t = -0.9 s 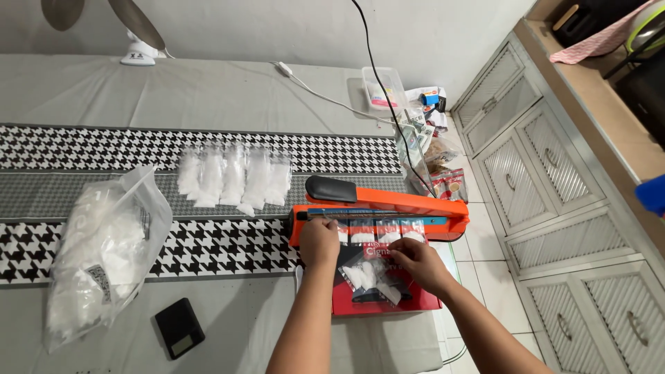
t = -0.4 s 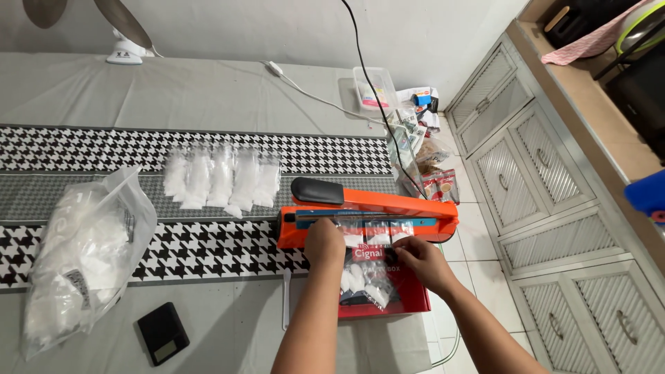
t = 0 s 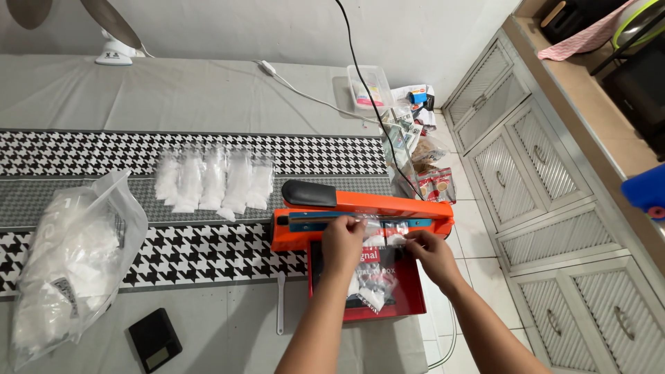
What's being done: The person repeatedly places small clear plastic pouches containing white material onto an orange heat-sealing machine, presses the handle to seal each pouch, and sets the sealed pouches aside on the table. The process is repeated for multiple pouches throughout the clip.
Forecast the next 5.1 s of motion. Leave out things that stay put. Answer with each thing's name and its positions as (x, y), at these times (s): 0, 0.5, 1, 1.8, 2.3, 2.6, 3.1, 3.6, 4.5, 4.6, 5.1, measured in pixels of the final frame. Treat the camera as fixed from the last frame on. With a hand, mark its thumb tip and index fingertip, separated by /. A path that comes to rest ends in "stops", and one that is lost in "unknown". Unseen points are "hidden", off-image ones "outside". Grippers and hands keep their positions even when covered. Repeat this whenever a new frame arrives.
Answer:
bunch of small clear pouches of white material: (378, 232) (385, 232) (384, 234) (258, 259) hidden hidden hidden hidden hidden hidden hidden
small clear pouch of white material: hidden hidden hidden hidden hidden hidden hidden hidden (401, 251) (402, 245) (403, 233)
left hand: (363, 221)/(355, 227) (370, 228)/(362, 229) (374, 239)/(366, 241) (169, 263)/(157, 258) (97, 290)/(87, 262) (113, 280)/(105, 257) (330, 271)/(321, 259) (358, 261)/(351, 257) (390, 242)/(386, 244) (391, 237)/(387, 240) (391, 227)/(386, 230)
right hand: (408, 243)/(405, 240) (409, 224)/(404, 231) (402, 230)/(399, 232) (258, 247)/(257, 253) (151, 238)/(153, 237) (197, 241)/(200, 235) (363, 226)/(358, 219) (400, 240)/(393, 236) (411, 247)/(406, 249) (415, 250)/(414, 245) (408, 271)/(405, 257)

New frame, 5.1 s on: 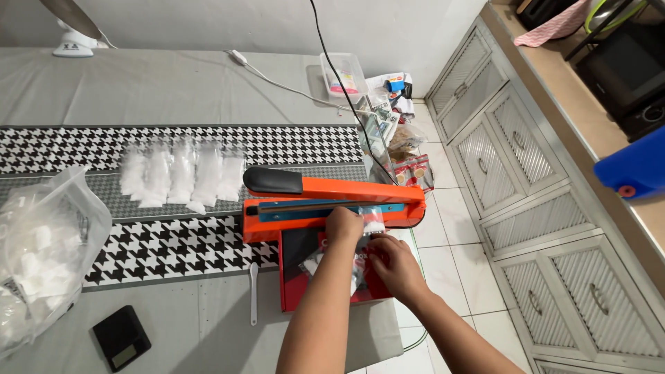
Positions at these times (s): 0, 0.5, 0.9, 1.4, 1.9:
small clear pouch of white material: hidden hidden hidden (342, 252) (355, 245)
left hand: (360, 216)/(356, 219) (360, 214)/(355, 218) (331, 260)/(319, 249) (338, 247)/(331, 247) (346, 241)/(341, 243)
right hand: (373, 259)/(370, 245) (374, 259)/(370, 248) (368, 256)/(365, 245) (353, 249)/(351, 239) (369, 237)/(364, 241)

